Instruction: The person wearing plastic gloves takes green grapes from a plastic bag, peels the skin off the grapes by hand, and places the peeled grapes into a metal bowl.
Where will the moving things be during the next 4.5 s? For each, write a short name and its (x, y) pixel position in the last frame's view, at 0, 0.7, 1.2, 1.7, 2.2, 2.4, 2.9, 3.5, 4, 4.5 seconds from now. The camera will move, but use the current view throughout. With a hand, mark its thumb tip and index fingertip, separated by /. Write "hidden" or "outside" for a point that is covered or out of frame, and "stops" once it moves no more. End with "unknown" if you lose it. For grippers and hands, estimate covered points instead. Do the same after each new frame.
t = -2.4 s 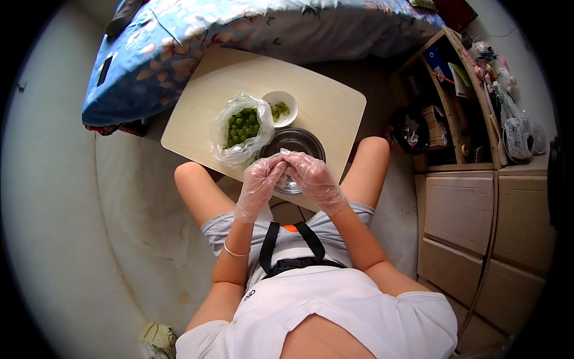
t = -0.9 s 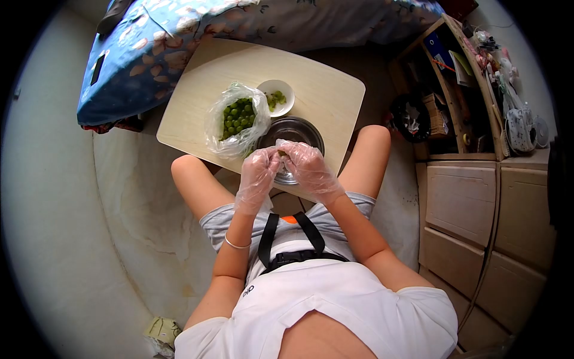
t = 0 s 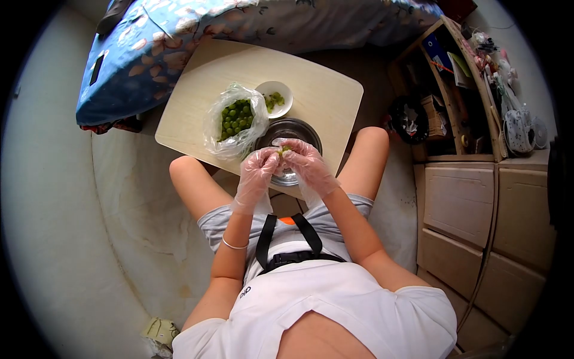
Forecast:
green grape: (284, 150) (285, 151) (286, 155) (285, 157) (286, 155) (285, 156) (285, 156) (291, 150) (305, 154) (304, 151)
left hand: (276, 154)/(281, 152) (278, 156)/(277, 151) (280, 159)/(278, 156) (279, 160)/(279, 156) (280, 161)/(279, 157) (280, 160)/(279, 156) (277, 159)/(277, 153) (277, 155)/(280, 156) (271, 95)/(269, 90) (273, 92)/(268, 91)
right hand: (287, 153)/(279, 144) (285, 158)/(286, 146) (288, 161)/(286, 151) (286, 163)/(283, 152) (288, 162)/(285, 151) (289, 161)/(284, 151) (287, 163)/(283, 151) (298, 148)/(290, 142) (313, 153)/(304, 145) (310, 152)/(303, 144)

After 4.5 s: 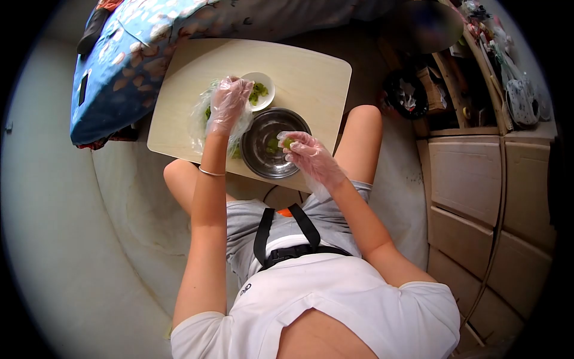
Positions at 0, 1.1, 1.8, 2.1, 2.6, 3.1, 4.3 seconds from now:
green grape: (288, 143) (267, 148) (269, 147) (266, 149) (271, 144) (269, 148) (269, 151)
left hand: (250, 85)/(246, 85) (256, 152)/(258, 146) (259, 153)/(261, 149) (254, 151)/(257, 148) (247, 148)/(246, 141) (264, 153)/(262, 148) (262, 156)/(263, 154)
right hand: (294, 143)/(286, 135) (269, 152)/(268, 142) (267, 156)/(264, 142) (276, 142)/(269, 137) (275, 145)/(267, 138) (271, 154)/(268, 143) (272, 159)/(269, 149)

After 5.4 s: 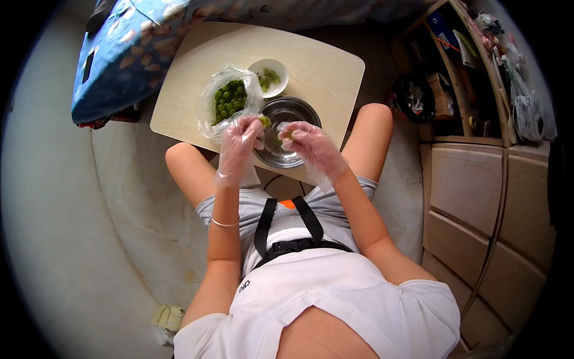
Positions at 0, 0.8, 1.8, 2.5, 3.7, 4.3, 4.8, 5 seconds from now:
green grape: (291, 136) (290, 143) (279, 142) (277, 141) (279, 146) (279, 144) (278, 148) (282, 150)
left hand: (259, 122)/(263, 120) (263, 71)/(260, 70) (281, 151)/(279, 136) (271, 144)/(273, 135) (272, 144)/(280, 145) (274, 144)/(280, 149) (276, 147)/(281, 150) (276, 149)/(280, 154)
right hand: (297, 131)/(287, 128) (293, 147)/(286, 141) (283, 140)/(280, 135) (281, 140)/(278, 134) (283, 143)/(281, 139) (280, 145)/(279, 140) (282, 147)/(278, 143) (287, 142)/(281, 140)

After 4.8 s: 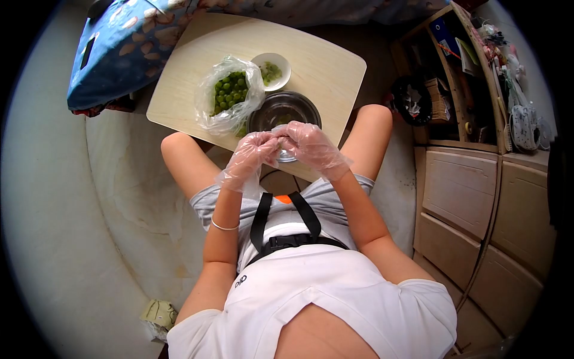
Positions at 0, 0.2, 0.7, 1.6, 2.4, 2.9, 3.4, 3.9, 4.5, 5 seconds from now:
green grape: (280, 141) (283, 143) hidden hidden (265, 125) (271, 120) (272, 126) (274, 124) stops
left hand: (277, 140)/(282, 143) (277, 141)/(281, 147) (272, 132)/(276, 131) (265, 127)/(266, 126) (258, 124)/(267, 126) (267, 121)/(272, 124) (265, 131)/(275, 124) (270, 132)/(277, 127) (272, 133)/(278, 131) (271, 127)/(276, 126)
right hand: (283, 140)/(280, 136) (289, 135)/(283, 133) (310, 119)/(303, 115) (307, 115)/(303, 111) (270, 75)/(269, 72) (273, 120)/(272, 112) (280, 121)/(276, 116) (280, 128)/(276, 117) (280, 130)/(277, 120) (281, 128)/(279, 112)

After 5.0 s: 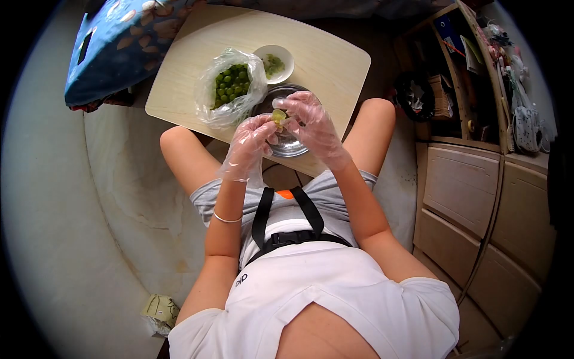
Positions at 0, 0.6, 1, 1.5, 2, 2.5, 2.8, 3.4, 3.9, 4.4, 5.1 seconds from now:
left hand: (274, 122)/(279, 121) (277, 129)/(281, 129) (277, 125)/(281, 126) (268, 122)/(267, 117) (252, 122)/(252, 121) (247, 119)/(248, 120) (225, 91)/(223, 86) (229, 79)/(226, 75) (276, 113)/(286, 108) (278, 121)/(282, 113) (272, 123)/(273, 115)
right hand: (285, 123)/(283, 106) (284, 128)/(279, 123) (292, 123)/(285, 120) (317, 103)/(310, 98) (298, 66)/(289, 57) (288, 62)/(284, 59) (297, 107)/(296, 110) (290, 128)/(290, 134) (281, 119)/(275, 106) (286, 124)/(280, 112) (280, 125)/(275, 114)

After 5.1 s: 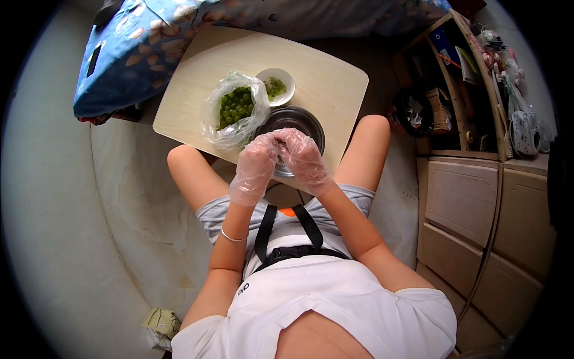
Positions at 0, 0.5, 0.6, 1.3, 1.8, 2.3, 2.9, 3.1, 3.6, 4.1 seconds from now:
green grape: (281, 140) (279, 140) (279, 139) (291, 136) (294, 140) (299, 137) (293, 138) (292, 140) stops
left hand: (273, 145)/(275, 137) (271, 142)/(271, 138) (272, 141)/(274, 138) (267, 119)/(270, 119) (275, 79)/(275, 76) (295, 138)/(298, 132) (287, 141)/(289, 137) (289, 143)/(288, 140) (284, 145)/(283, 140) (287, 146)/(284, 140)
right hand: (281, 147)/(276, 137) (280, 145)/(277, 133) (280, 144)/(277, 134) (297, 137)/(289, 130) (296, 143)/(289, 137) (301, 140)/(298, 131) (296, 142)/(292, 134) (295, 143)/(290, 136) (294, 144)/(289, 134) (290, 144)/(289, 138)

